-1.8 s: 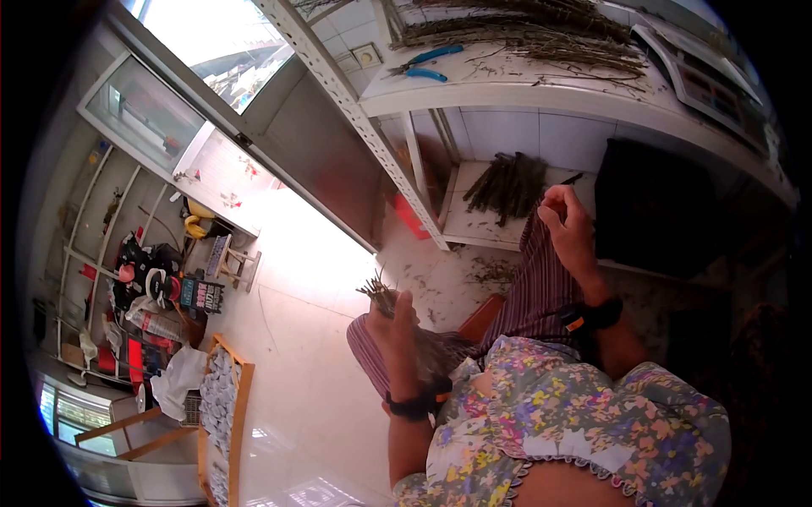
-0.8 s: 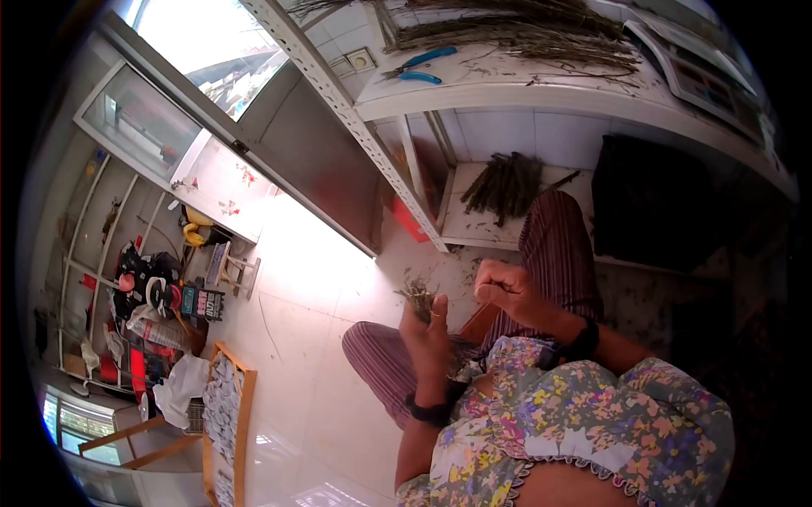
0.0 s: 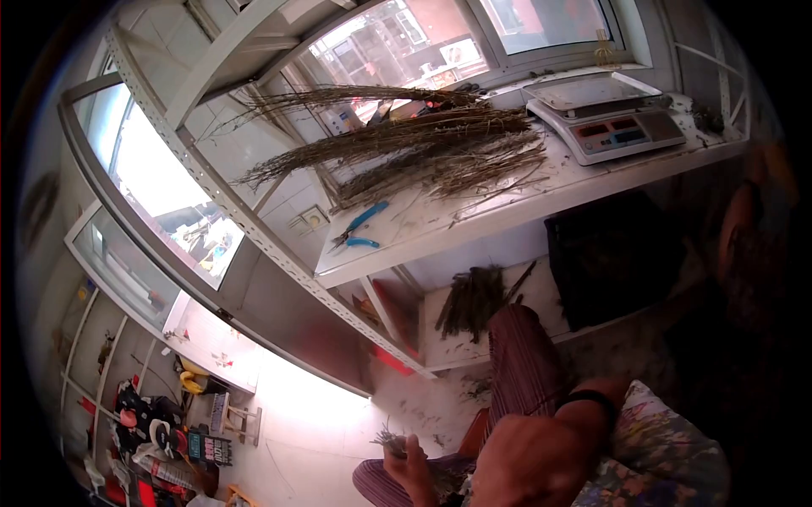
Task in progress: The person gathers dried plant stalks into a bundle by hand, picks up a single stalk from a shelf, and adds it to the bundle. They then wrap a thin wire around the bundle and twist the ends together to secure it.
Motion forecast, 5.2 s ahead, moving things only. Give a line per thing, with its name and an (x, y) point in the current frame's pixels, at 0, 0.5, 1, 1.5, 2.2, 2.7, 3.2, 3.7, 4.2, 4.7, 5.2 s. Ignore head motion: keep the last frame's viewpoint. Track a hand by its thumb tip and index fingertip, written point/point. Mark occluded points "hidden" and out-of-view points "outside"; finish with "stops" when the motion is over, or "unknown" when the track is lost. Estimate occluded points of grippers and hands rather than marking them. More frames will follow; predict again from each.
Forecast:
bundle of dried plant stalks: (403, 452) (398, 452) (377, 459) (390, 460) (405, 448) (421, 429) (429, 435) (430, 433) (414, 433) (423, 437) (426, 436)
left hand: (411, 437)/(409, 445) (411, 438)/(410, 445) (381, 443)/(382, 450) (395, 443)/(396, 451) (415, 439)/(407, 437) (433, 444)/(424, 430) (450, 461)/(437, 438) (449, 450)/(451, 449) (427, 437)/(424, 439) (435, 437)/(420, 442) (436, 446)/(427, 442)
right hand: outside outside (415, 419)/(406, 412) (427, 441)/(432, 437) (411, 430)/(428, 436) (413, 444)/(423, 438) (424, 426)/(426, 421) (427, 430)/(423, 423) (417, 434)/(413, 428) (421, 443)/(422, 432) (431, 439)/(431, 433)

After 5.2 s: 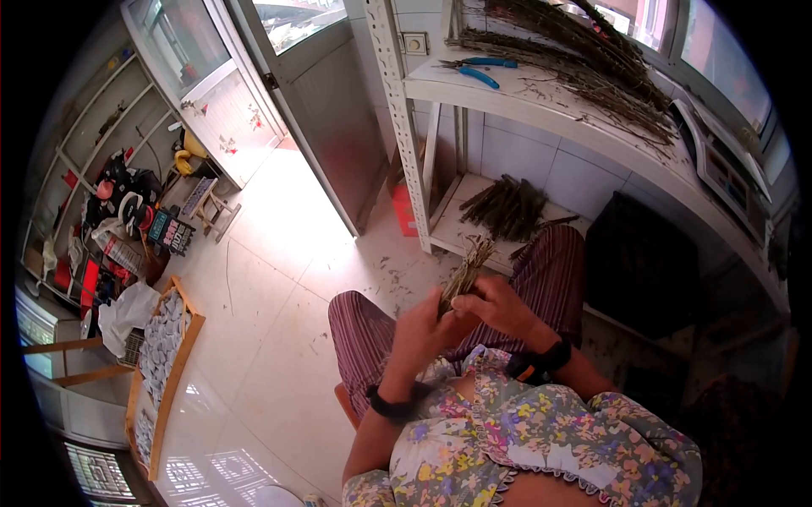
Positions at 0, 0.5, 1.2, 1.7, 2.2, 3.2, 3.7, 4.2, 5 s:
bundle of dried plant stalks: (450, 294) (448, 295) (448, 297) (459, 304) (448, 294) (461, 295) (482, 299) (473, 286) (449, 292)
left hand: (456, 311)/(445, 302) (448, 306)/(436, 293) (451, 306)/(436, 286) (460, 332)/(455, 308) (447, 306)/(435, 293) (463, 318)/(445, 275) (480, 343)/(474, 290) (474, 323)/(470, 307) (444, 305)/(433, 292)
right hand: (457, 299)/(456, 294) (457, 299)/(459, 298) (461, 290)/(461, 297) (468, 310)/(466, 304) (456, 299)/(461, 302) (468, 302)/(467, 298) (479, 317)/(473, 310) (478, 303)/(475, 304) (462, 309)/(473, 312)

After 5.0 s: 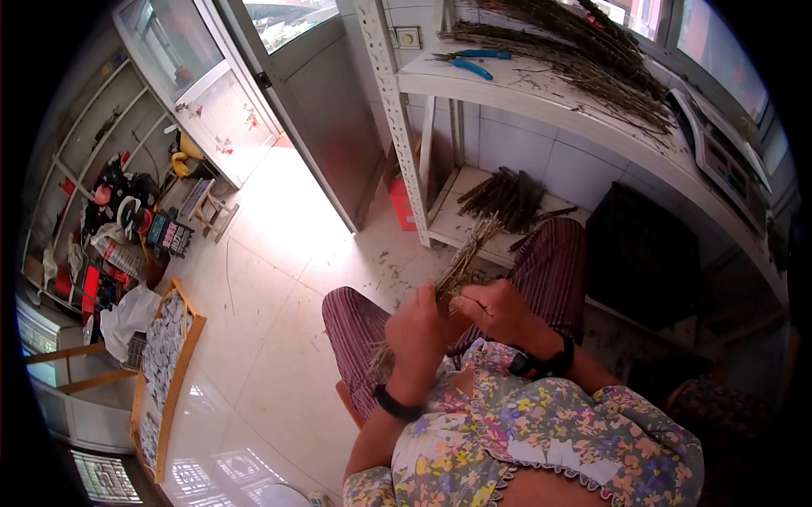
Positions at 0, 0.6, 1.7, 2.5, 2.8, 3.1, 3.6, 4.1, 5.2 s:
bundle of dried plant stalks: (447, 286) (447, 299) (448, 310) (431, 284) (452, 284) (459, 279) (459, 279) (452, 281) (480, 278)
left hand: (442, 300)/(430, 287) (436, 309)/(432, 307) (435, 323)/(432, 304) (415, 287)/(436, 307) (432, 289)/(454, 307) (454, 307)/(464, 314) (454, 301)/(456, 311) (452, 298)/(447, 287) (462, 319)/(448, 310)
right hand: (459, 303)/(471, 306) (457, 322)/(465, 315) (497, 293)/(500, 289) (473, 288)/(465, 299) (466, 278)/(465, 299) (465, 278)/(465, 297) (466, 277)/(470, 301) (462, 274)/(466, 299) (478, 273)/(486, 288)

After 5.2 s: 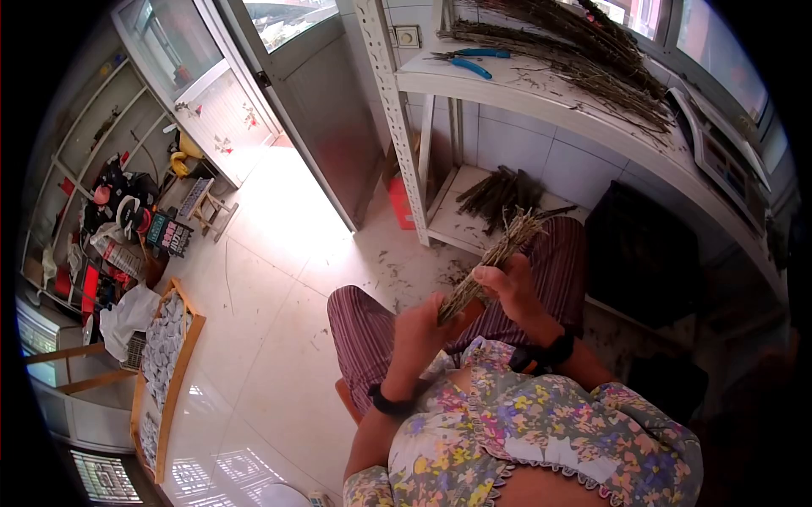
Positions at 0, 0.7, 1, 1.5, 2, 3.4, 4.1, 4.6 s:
bundle of dried plant stalks: (480, 275) (436, 267) (433, 268) (453, 285) (456, 287) (417, 266) (435, 275) (455, 268)
left hand: (462, 317)/(448, 308) (438, 294)/(440, 307) (435, 292)/(436, 305) (439, 308)/(430, 302) (441, 309)/(432, 306) (405, 284)/(432, 310) (419, 289)/(445, 313) (434, 298)/(452, 322)
right hand: (477, 270)/(485, 285) (473, 273)/(476, 288) (458, 299)/(459, 305) (440, 336)/(446, 331) (444, 329)/(450, 326) (459, 287)/(445, 269) (465, 274)/(470, 293) (452, 286)/(454, 293)

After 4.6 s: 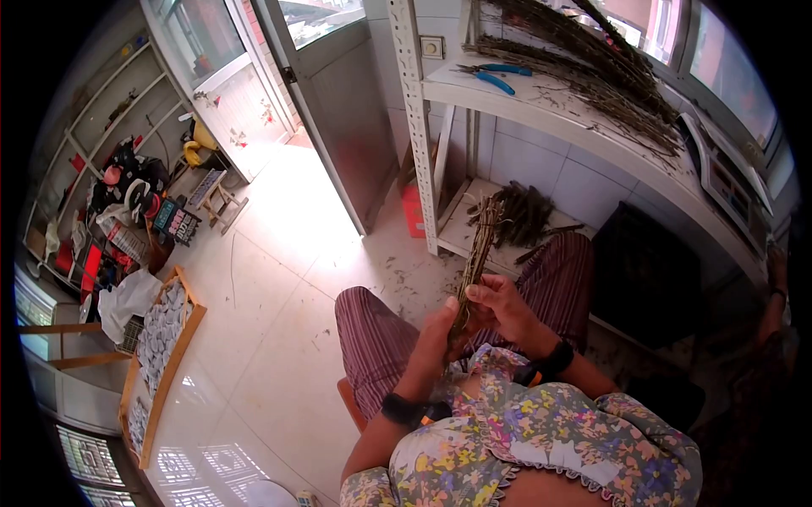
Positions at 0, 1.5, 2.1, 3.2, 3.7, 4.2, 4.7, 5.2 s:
bundle of dried plant stalks: (473, 271) (468, 275) (470, 275) (547, 260) (541, 263) (521, 253) (500, 244) (482, 239)
left hand: (452, 299)/(466, 324) (457, 304)/(460, 314) (458, 308)/(446, 296) (517, 314)/(468, 230) (492, 317)/(481, 300) (497, 327)/(496, 325) (467, 298)/(487, 312) (461, 292)/(479, 302)
right hand: (469, 289)/(471, 296) (465, 300)/(467, 307) (467, 301)/(465, 304) (518, 288)/(517, 272) (505, 302)/(503, 284) (503, 289)/(501, 283) (492, 278)/(486, 275) (483, 281)/(477, 279)

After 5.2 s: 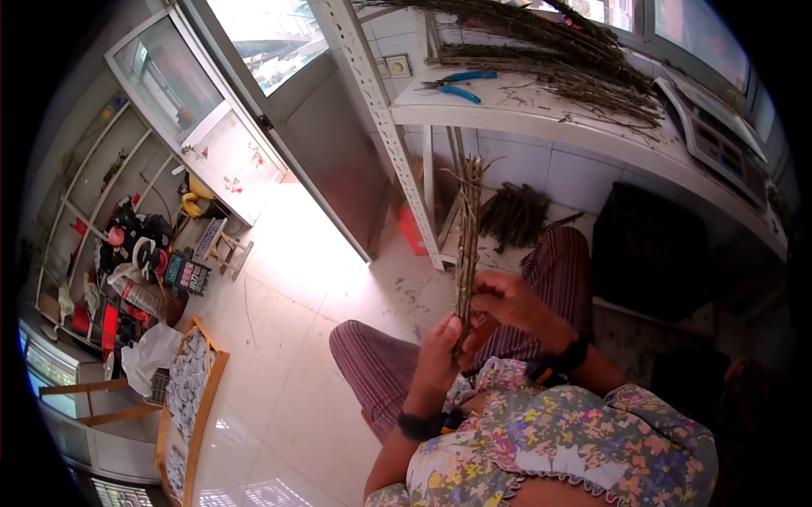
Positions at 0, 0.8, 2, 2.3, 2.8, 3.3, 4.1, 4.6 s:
bundle of dried plant stalks: (466, 260) (446, 263) (470, 287) (448, 294) (455, 360) (398, 263) (436, 279) (432, 280)
left hand: (452, 316)/(473, 321) (440, 317)/(461, 318) (449, 323)/(442, 307) (435, 323)/(428, 328) (389, 367)/(390, 381) (396, 314)/(423, 327) (429, 315)/(449, 319) (445, 318)/(449, 307)
right hand: (473, 301)/(467, 300) (473, 304)/(471, 306) (460, 324)/(458, 321) (482, 310)/(481, 305) (533, 265)/(532, 263) (474, 304)/(463, 270) (474, 312)/(484, 335) (479, 307)/(489, 329)

